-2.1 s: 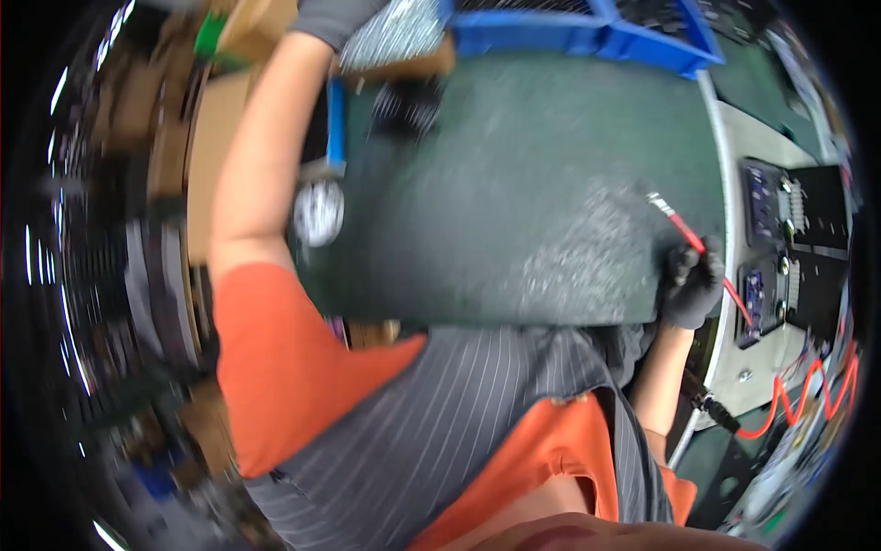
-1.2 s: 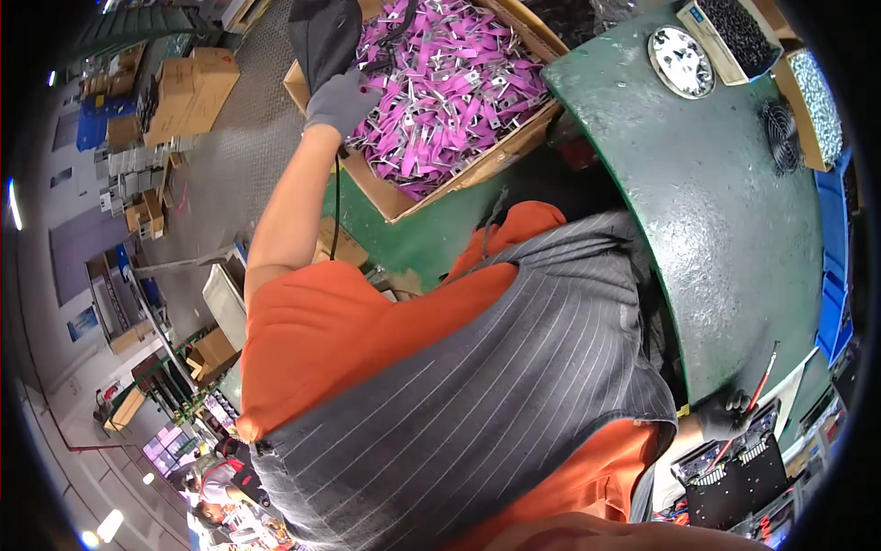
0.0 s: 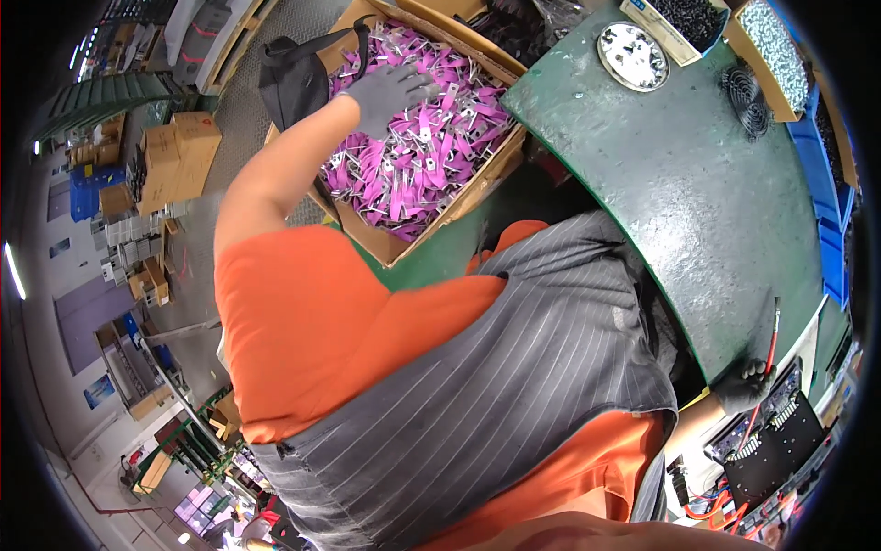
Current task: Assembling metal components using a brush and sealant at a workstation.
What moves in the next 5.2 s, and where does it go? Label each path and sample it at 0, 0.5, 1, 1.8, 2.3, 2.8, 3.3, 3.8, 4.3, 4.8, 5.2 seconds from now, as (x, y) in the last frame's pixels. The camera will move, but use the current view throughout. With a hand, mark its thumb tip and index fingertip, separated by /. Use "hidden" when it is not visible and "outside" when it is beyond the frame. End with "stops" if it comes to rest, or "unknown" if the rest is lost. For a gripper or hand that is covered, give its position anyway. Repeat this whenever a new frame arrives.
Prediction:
red-handled brush: (767, 369) (769, 367) (768, 365) (766, 363) (762, 365) (764, 366) (762, 364) (761, 363) (761, 363) (760, 357) (755, 356)
black fabric bag: (295, 79) (295, 79) (295, 79) (295, 79) (295, 79) (295, 79) (295, 79) (295, 79) (302, 97) (318, 73) (318, 73)
bunch of pink metal brackets: hidden hidden hidden hidden hidden hidden hidden (387, 172) (354, 149) (340, 94) (386, 53)
left hand: (383, 127)/(442, 86) (416, 137)/(444, 93) (413, 192)/(365, 141) (429, 196)/(385, 144) (408, 206)/(393, 149) (405, 205)/(391, 159) (409, 202)/(394, 158) (415, 197)/(401, 156) (375, 162)/(365, 124) (356, 96)/(364, 84) (383, 32)/(405, 20)
right hand: (772, 381)/(773, 364) (773, 380)/(774, 364) (772, 380)/(774, 363) (767, 376)/(771, 360) (765, 378)/(769, 359) (766, 381)/(770, 363) (765, 376)/(769, 357) (764, 377)/(770, 358) (766, 374)/(769, 357) (761, 373)/(767, 356) (757, 369)/(763, 350)

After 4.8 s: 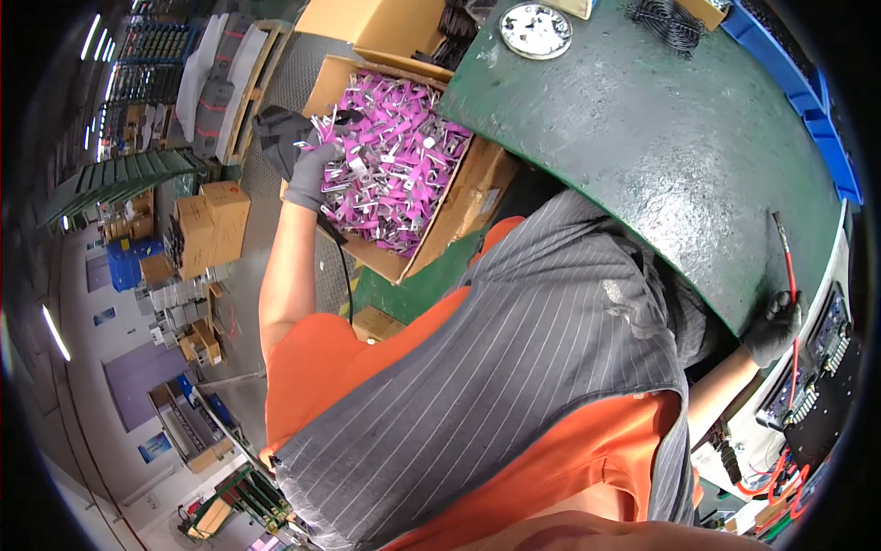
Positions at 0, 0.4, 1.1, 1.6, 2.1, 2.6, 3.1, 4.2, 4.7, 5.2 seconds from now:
red-handled brush: (793, 296) (787, 296) (786, 298) (788, 301) (788, 306) (806, 353) outside (646, 537) (646, 532) (653, 500)
bunch of pink metal brackets: (325, 146) (337, 107) (723, 90) (768, 115) stops
fan of pink brackets with silver ends: hidden hidden hidden (682, 81) (680, 108) (704, 124) hidden hidden hidden hidden
beige pallet board carrying black chassis: (805, 386) (805, 386) (805, 386) (805, 386) (805, 386) (805, 386) (805, 386) (805, 386) (776, 425) (816, 361)
small silver metal nut: hidden hidden (748, 448) (748, 448) (748, 448) (748, 448) hidden (697, 468) (650, 503) (650, 503)
left hand: (338, 145)/(344, 134) (330, 92)/(347, 76) (747, 92)/(739, 92) (743, 79)/(720, 52) (675, 131)/(690, 109) (670, 140)/(696, 110) (754, 361)/(759, 387) (689, 467)/(692, 472) (685, 454)/(685, 459) (743, 403)/(753, 417)
right hand: (798, 313)/(800, 292) (793, 310)/(795, 287) (789, 308)/(790, 291) (791, 315)/(794, 299) (792, 320)/(794, 302) (806, 369)/(812, 340) outside (623, 550)/(640, 550) (626, 544)/(645, 540) (659, 493)/(662, 504)

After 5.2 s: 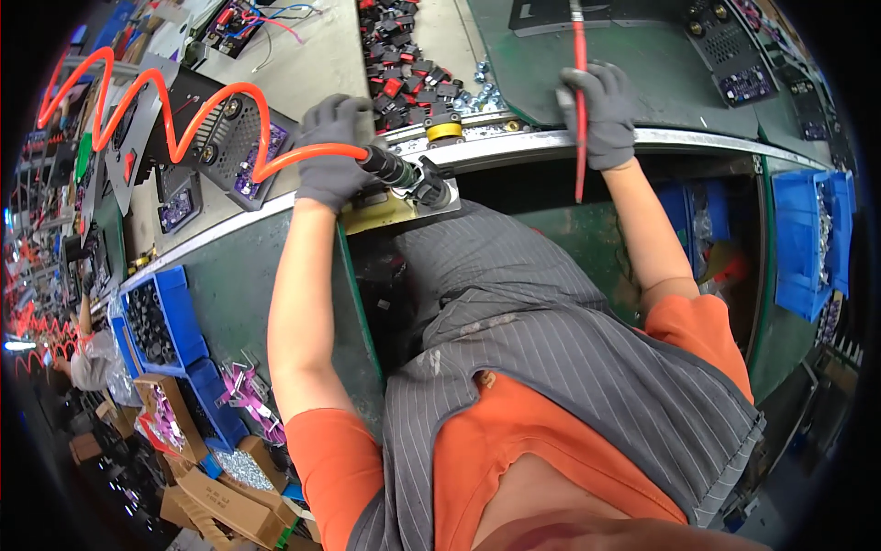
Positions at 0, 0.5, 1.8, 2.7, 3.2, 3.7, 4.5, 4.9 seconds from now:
red-handled brush: (581, 90) (645, 79) (498, 20) (152, 430) (172, 441) (156, 419) (275, 483) (297, 483)
fan of pink brackets with silver ends: hidden hidden (314, 469) (314, 469) (322, 484) (316, 492) (314, 518) (326, 521)
beige pallet board carrying black chassis: (248, 124) (152, 190) hidden hidden hidden hidden hidden hidden
left hand: (381, 140)/(370, 105) (221, 217)/(189, 220) (322, 494)/(312, 490) (331, 432)/(314, 434) (337, 464)/(331, 455) (332, 476)/(328, 465) (334, 495)/(325, 492) (347, 498)/(338, 496)
right hand: (566, 89)/(571, 71) (630, 69)/(638, 60) (607, 30)/outside (154, 443)/(155, 439) (174, 453)/(178, 444) (159, 432)/(167, 425) (244, 492)/(258, 471) (274, 487)/(288, 469)

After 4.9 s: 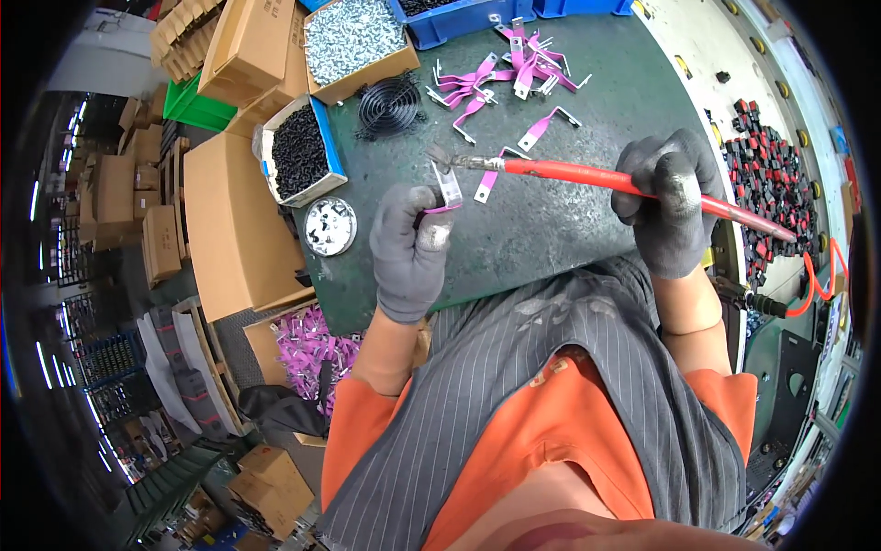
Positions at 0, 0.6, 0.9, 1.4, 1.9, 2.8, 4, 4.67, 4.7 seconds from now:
red-handled brush: (617, 180) (679, 173) (668, 225) (691, 243) (706, 208) (686, 202) (672, 183) (687, 204) (688, 206)
fan of pink brackets with silver ends: (445, 193) (488, 164) (499, 175) (496, 144) (537, 132) (456, 124) (544, 173) (522, 192) (523, 191)
left hand: (446, 217)/(433, 198) (491, 175)/(479, 154) (496, 191)/(496, 174) (501, 156)/(486, 132) (538, 142)/(533, 125) (472, 136)/(455, 113) (523, 172)/(539, 157) (522, 213)/(520, 190) (520, 213)/(517, 190)
right hand: (669, 164)/(655, 182) (731, 162)/(711, 172) (732, 224)/(711, 228) (732, 236)/(719, 247) (740, 201)/(726, 196) (711, 186)/(699, 192) (702, 173)/(688, 184) (741, 194)/(717, 209) (739, 197)/(717, 210)

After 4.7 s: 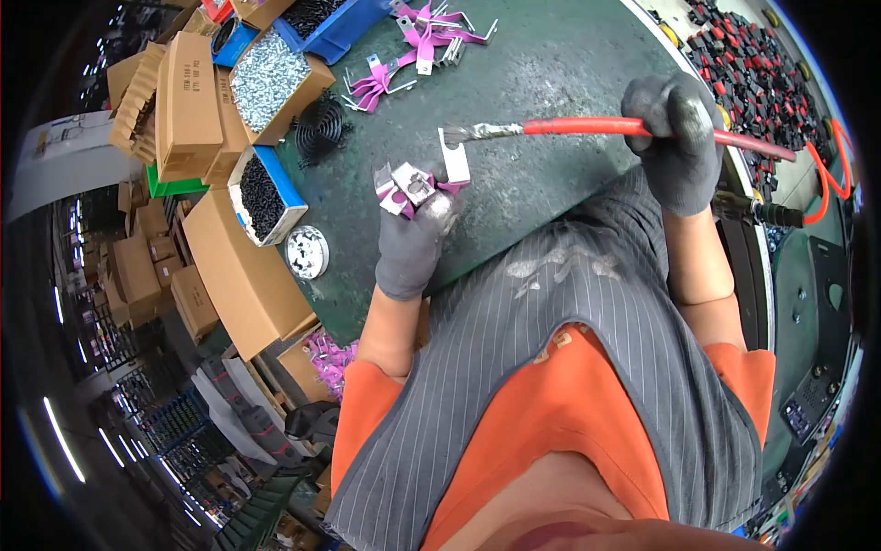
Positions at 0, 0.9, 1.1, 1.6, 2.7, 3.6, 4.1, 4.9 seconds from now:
red-handled brush: (626, 127) (612, 95) (617, 99) (613, 107) (619, 84) (626, 98) (628, 104) (621, 126)
fan of pink brackets with silver ends: (418, 180) (370, 81) (415, 97) (415, 198) (410, 151) (415, 126) (403, 112) (399, 155)
left hand: (446, 196)/(444, 171) (382, 81)/(363, 78) (417, 99)/(397, 95) (450, 209)/(447, 184) (438, 163)/(436, 139) (411, 126)/(417, 106) (411, 123)/(410, 104) (423, 167)/(405, 134)
right hand: (688, 93)/(668, 119) (647, 77)/(605, 82) (654, 83)/(619, 88) (661, 64)/(635, 107) (664, 46)/(639, 79) (641, 66)/(618, 86) (644, 77)/(623, 94) (644, 83)/(623, 124)

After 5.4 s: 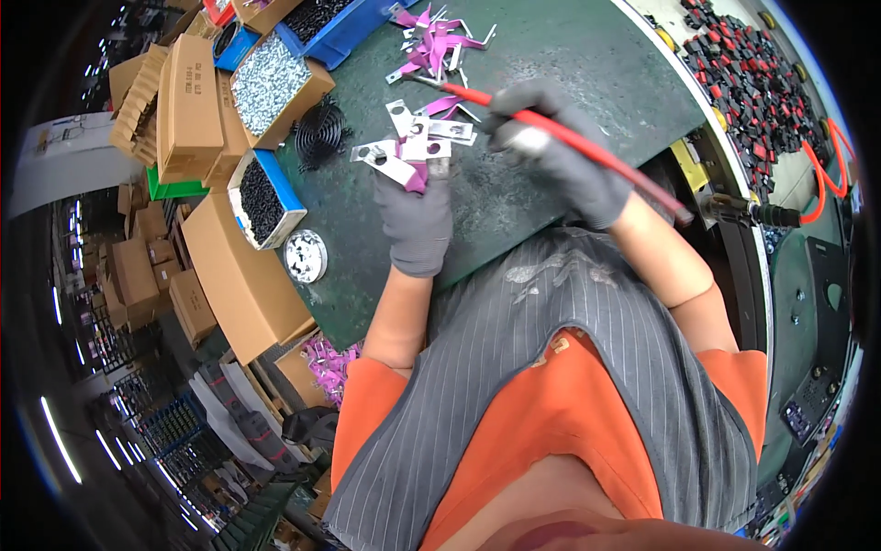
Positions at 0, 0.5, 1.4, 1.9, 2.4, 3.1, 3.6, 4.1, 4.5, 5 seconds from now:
red-handled brush: (553, 128) (541, 140) (617, 190) (626, 191) (614, 178) (636, 119) (646, 159) (640, 183) (639, 189) (631, 158)
fan of pink brackets with silver ends: (413, 149) (433, 163) (390, 201) (398, 215) (412, 212) (442, 112) (407, 124) (388, 173) (387, 177) (407, 192)
left hand: (441, 153)/(410, 136) (445, 173)/(465, 150) (408, 198)/(388, 185) (432, 211)/(394, 182) (430, 215)/(414, 182) (456, 123)/(441, 97) (438, 138)/(421, 119) (416, 164)/(393, 137) (414, 179)/(398, 157) (447, 205)/(428, 159)
right hand: (518, 135)/(501, 113) (510, 160)/(504, 125) (646, 206)/(625, 200) (666, 192)/(640, 195) (653, 181)/(623, 183) (651, 106)/(626, 105) (667, 164)/(643, 159) (676, 194)/(654, 192) (672, 203)/(647, 194) (677, 192)/(644, 177)

